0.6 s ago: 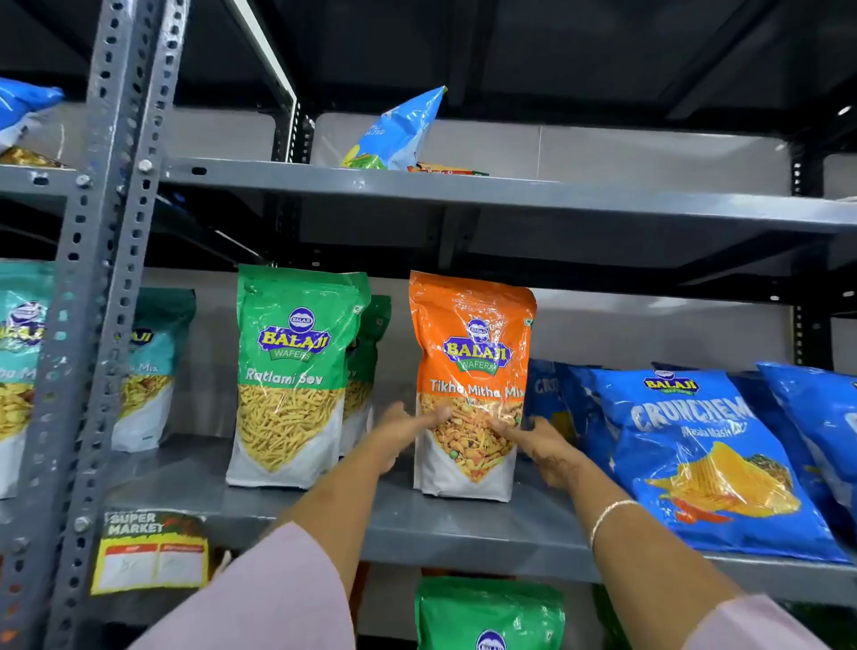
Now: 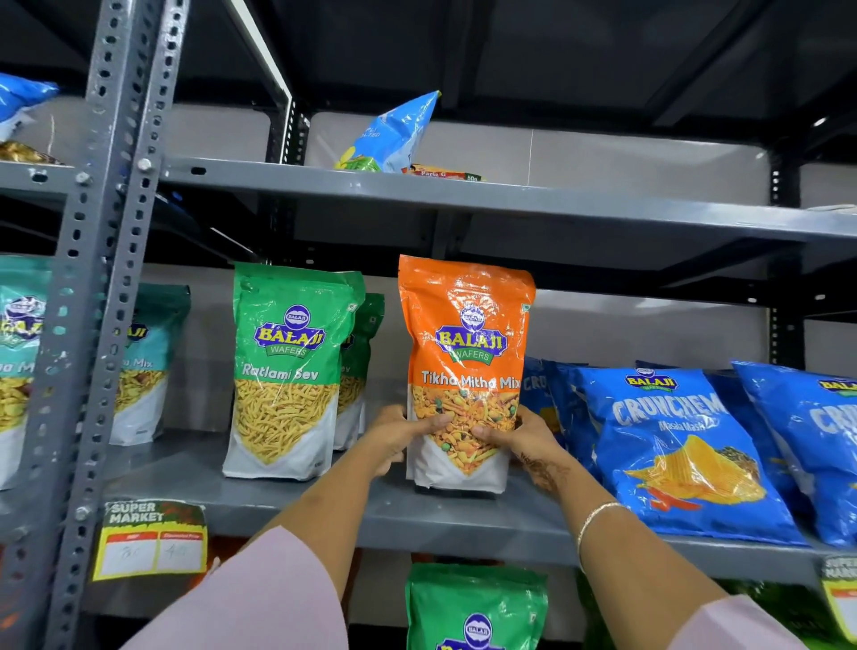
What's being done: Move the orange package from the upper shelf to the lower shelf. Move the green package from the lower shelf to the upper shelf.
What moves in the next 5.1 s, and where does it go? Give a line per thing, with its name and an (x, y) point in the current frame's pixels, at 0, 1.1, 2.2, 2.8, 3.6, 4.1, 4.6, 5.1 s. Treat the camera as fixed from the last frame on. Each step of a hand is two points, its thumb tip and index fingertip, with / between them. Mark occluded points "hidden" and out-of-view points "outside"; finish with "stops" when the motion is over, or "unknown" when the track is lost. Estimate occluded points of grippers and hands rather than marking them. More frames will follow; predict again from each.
orange Balaji Tikha Mitha Mix package: (463, 374) outside outside outside stops
green Balaji Ratlami Sev package: (477, 622) (477, 622) (477, 622) (477, 622) outside outside (464, 427) (481, 330)
left hand: (455, 418)/(438, 412) outside outside outside outside outside (447, 588)/(411, 577) (464, 412)/(424, 408)
right hand: (468, 433)/(483, 412) outside outside outside outside outside (471, 581)/(485, 542) (480, 417)/(487, 401)

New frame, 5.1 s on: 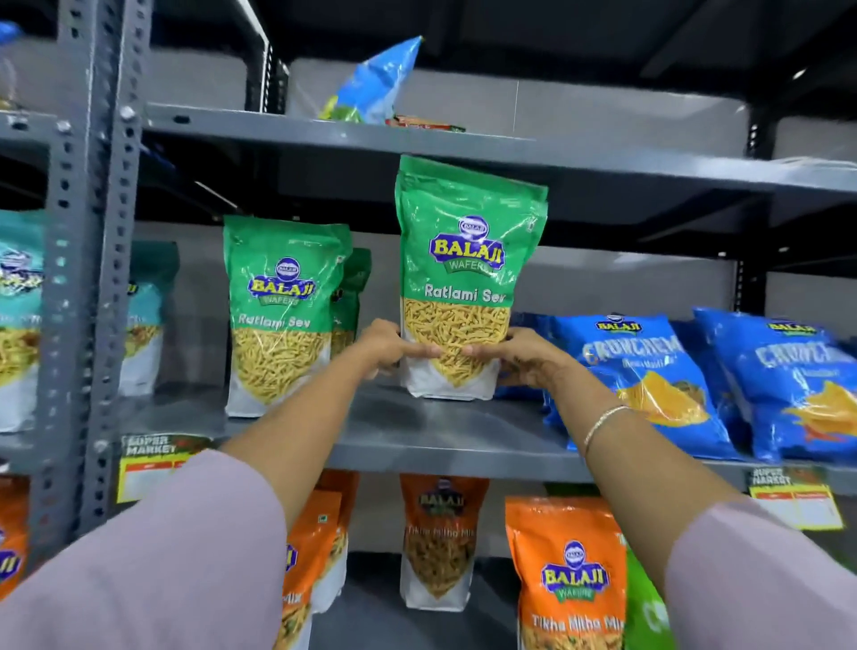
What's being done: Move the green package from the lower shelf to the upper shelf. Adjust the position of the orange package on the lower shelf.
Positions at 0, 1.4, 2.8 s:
orange Balaji Tikha Mitha Mix package: (569, 590) (569, 590) (490, 569)
green Balaji Ratlami Sev package: (463, 279) (456, 334) (456, 334)
left hand: (447, 351)/(410, 349) (480, 457)/(444, 403) (484, 643)/(463, 612)
right hand: (461, 356)/(468, 343) (576, 426)/(618, 411) (500, 648)/(512, 608)

